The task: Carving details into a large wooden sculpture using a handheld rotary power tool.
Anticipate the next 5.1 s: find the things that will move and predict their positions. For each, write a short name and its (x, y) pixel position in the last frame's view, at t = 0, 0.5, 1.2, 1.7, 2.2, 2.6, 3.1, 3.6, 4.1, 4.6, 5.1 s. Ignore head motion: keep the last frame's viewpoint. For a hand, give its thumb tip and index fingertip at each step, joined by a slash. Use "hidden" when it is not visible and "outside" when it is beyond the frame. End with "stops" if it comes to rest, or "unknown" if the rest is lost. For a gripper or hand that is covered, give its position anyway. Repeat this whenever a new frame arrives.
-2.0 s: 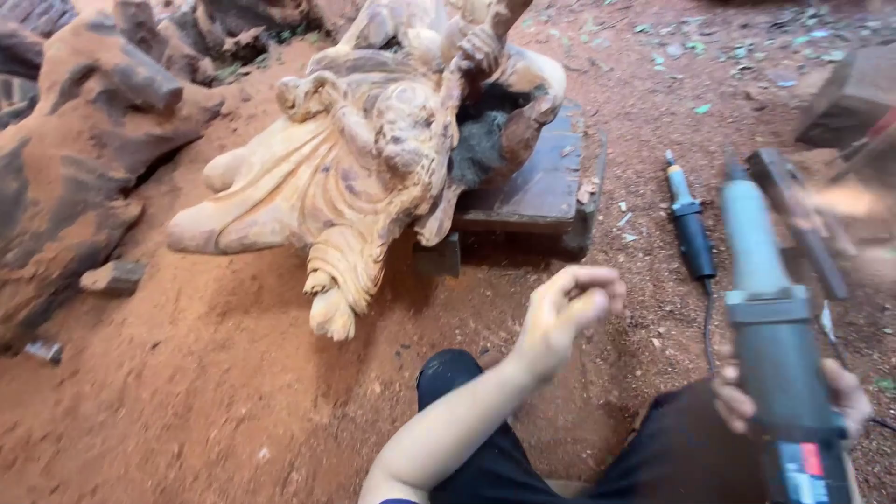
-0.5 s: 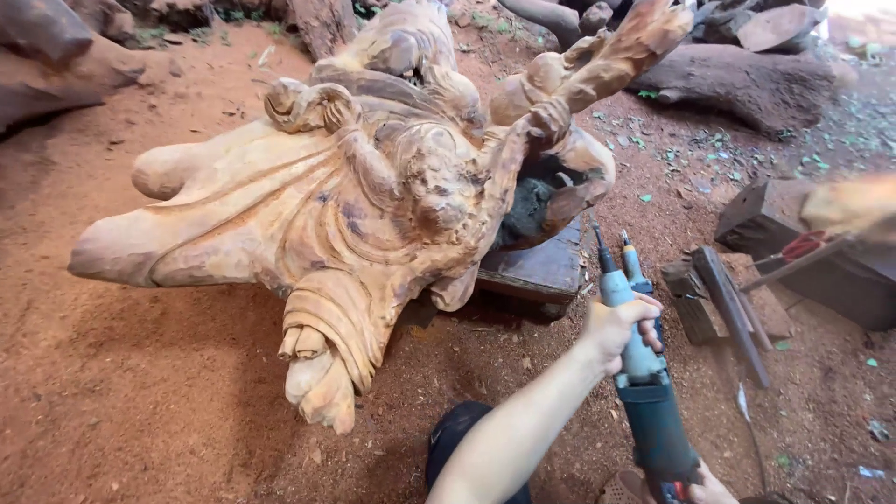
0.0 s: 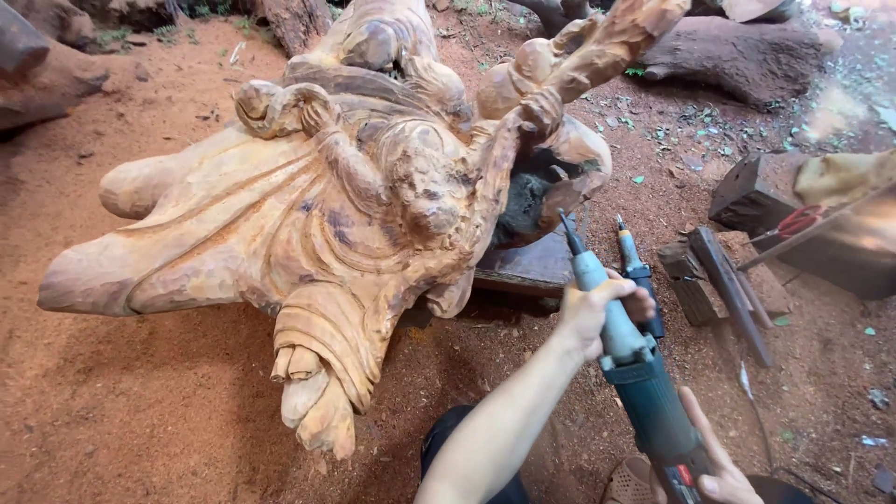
large teal and silver rotary grinder: (636, 372) (623, 310) (613, 309) (610, 309) (610, 311) (609, 311) (607, 306) (607, 309) (605, 310) stops
left hand: (641, 282)/(634, 281) (598, 227)/(599, 209) (594, 230)/(600, 216) (594, 232)/(600, 214) (595, 234)/(600, 216) (593, 234)/(595, 215) (590, 229)/(590, 226) (587, 232)/(585, 233) (587, 234)/(592, 216) (590, 238)/(597, 231) (590, 241)/(592, 218)
right hand: (697, 480)/(673, 398) (686, 393)/(670, 327) (668, 393)/(655, 330) (665, 394)/(653, 331) (663, 396)/(652, 333) (661, 397)/(650, 336) (653, 395)/(646, 333) (650, 397)/(645, 335) (652, 399)/(645, 336) (652, 403)/(645, 340) (646, 404)/(641, 343)

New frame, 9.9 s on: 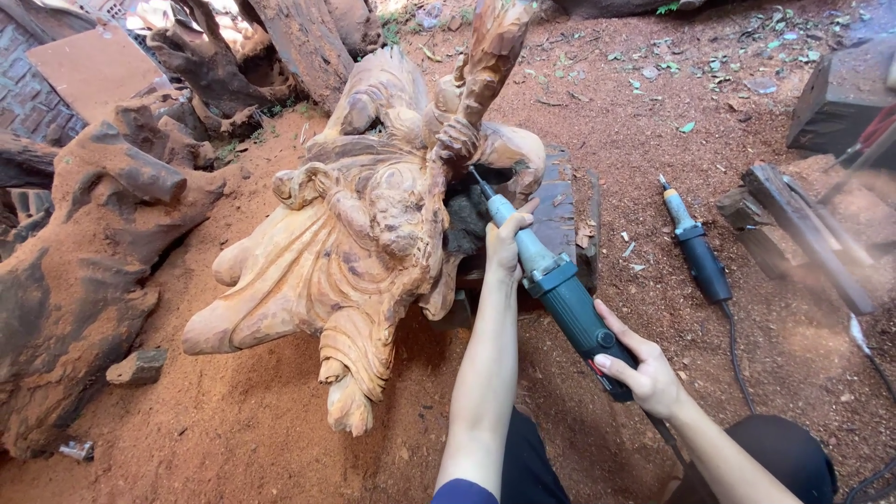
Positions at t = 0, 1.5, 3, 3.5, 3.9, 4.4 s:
large teal and silver rotary grinder: (556, 284) (558, 250) (559, 237) (548, 242) (528, 241) (525, 240)
left hand: (532, 219)/(537, 205) (549, 180)/(543, 187) (537, 175)/(535, 179) (535, 176)/(532, 182) stops
right hand: (599, 360)/(599, 305) (604, 328)/(601, 266) (615, 337)/(604, 254) (588, 346)/(586, 264) (543, 345)/(558, 264) (529, 350)/(550, 268)

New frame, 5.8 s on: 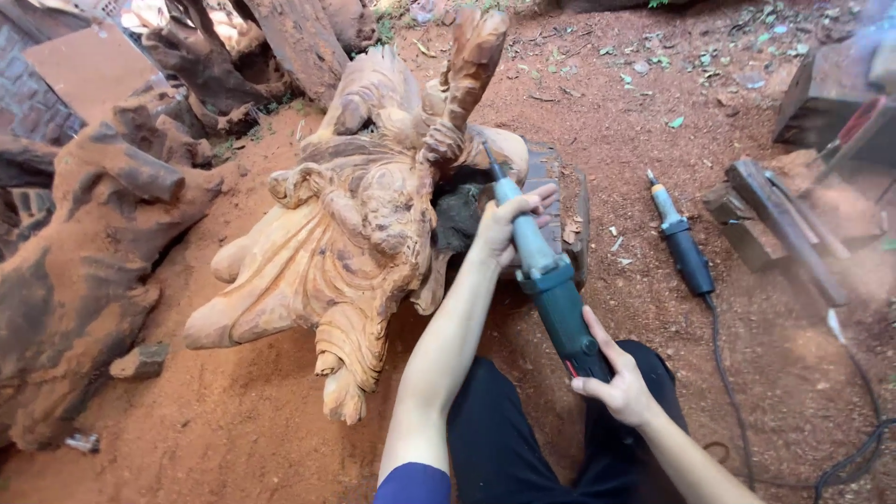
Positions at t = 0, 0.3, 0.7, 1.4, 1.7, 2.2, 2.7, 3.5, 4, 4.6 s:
large teal and silver rotary grinder: (549, 286) (540, 256) (518, 242) (519, 243) (523, 243) (523, 239) (519, 238) (524, 242) (533, 249) (534, 251)
left hand: (536, 202)/(536, 208) (517, 171)/(524, 154) (498, 162)/(491, 171) (500, 166)/(495, 170) (505, 166)/(514, 156) (504, 162)/(516, 150) (501, 163)/(516, 151) (507, 166)/(521, 150) (514, 170)/(523, 151) (516, 172)/(522, 157)
right hand: (570, 381)/(581, 307) (570, 339)/(581, 278) (545, 326)/(559, 264) (542, 327)/(560, 267) (544, 328)/(562, 266) (543, 326)/(562, 264) (539, 325)/(560, 264) (545, 329)/(566, 266) (552, 336)/(573, 276) (555, 338)/(577, 278)

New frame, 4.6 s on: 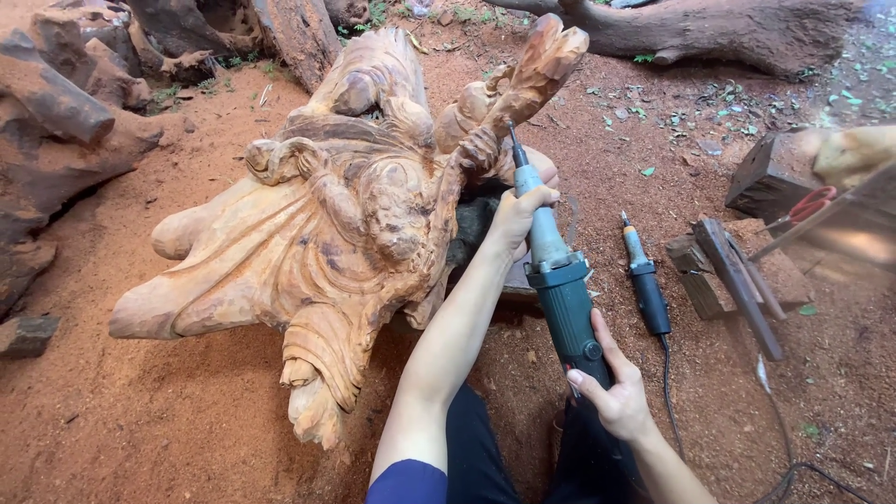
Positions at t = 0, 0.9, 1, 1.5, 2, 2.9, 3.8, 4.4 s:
large teal and silver rotary grinder: (560, 281) (559, 283) (559, 280) (557, 276) (554, 272) (560, 268) stops
left hand: (558, 196)/(557, 181) (557, 198)/(556, 179) (557, 197)/(556, 171) (550, 192)/(552, 170) (548, 188)/(556, 172) (553, 182)/(555, 171) (557, 180)/(549, 163) (556, 175)/(549, 161)

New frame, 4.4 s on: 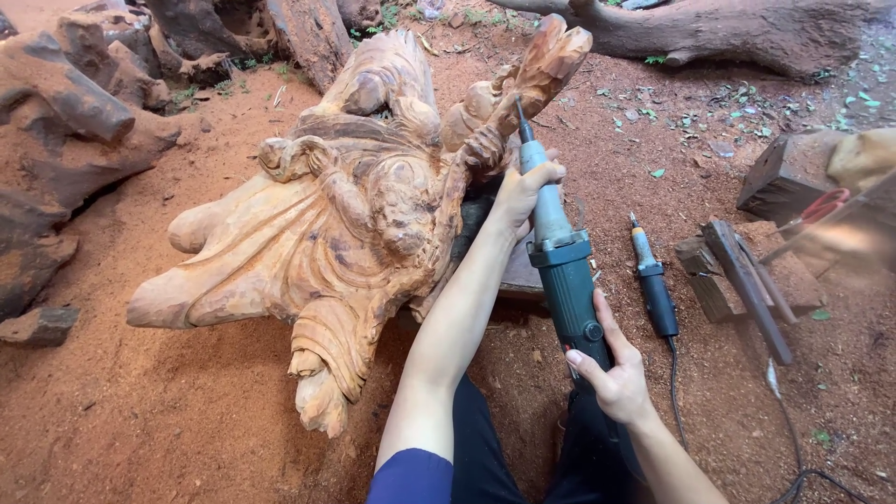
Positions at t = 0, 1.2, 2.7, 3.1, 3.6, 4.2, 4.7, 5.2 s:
large teal and silver rotary grinder: (561, 259) (570, 262) (588, 265) (592, 267) (583, 274) (579, 267) stops
left hand: (561, 172)/(554, 158) (563, 174)/(560, 159) (593, 173)/(581, 175) (595, 176)/(581, 180) (582, 186)/(570, 168) (586, 178)/(571, 161) (595, 181)/(584, 176) (592, 180)/(577, 169)
right hand: (572, 354)/(597, 295) (585, 359)/(609, 293) (604, 363)/(626, 299) (609, 363)/(632, 298) (605, 367)/(621, 301) (599, 359)/(618, 294) (599, 361)/(620, 298) (604, 363)/(627, 300)

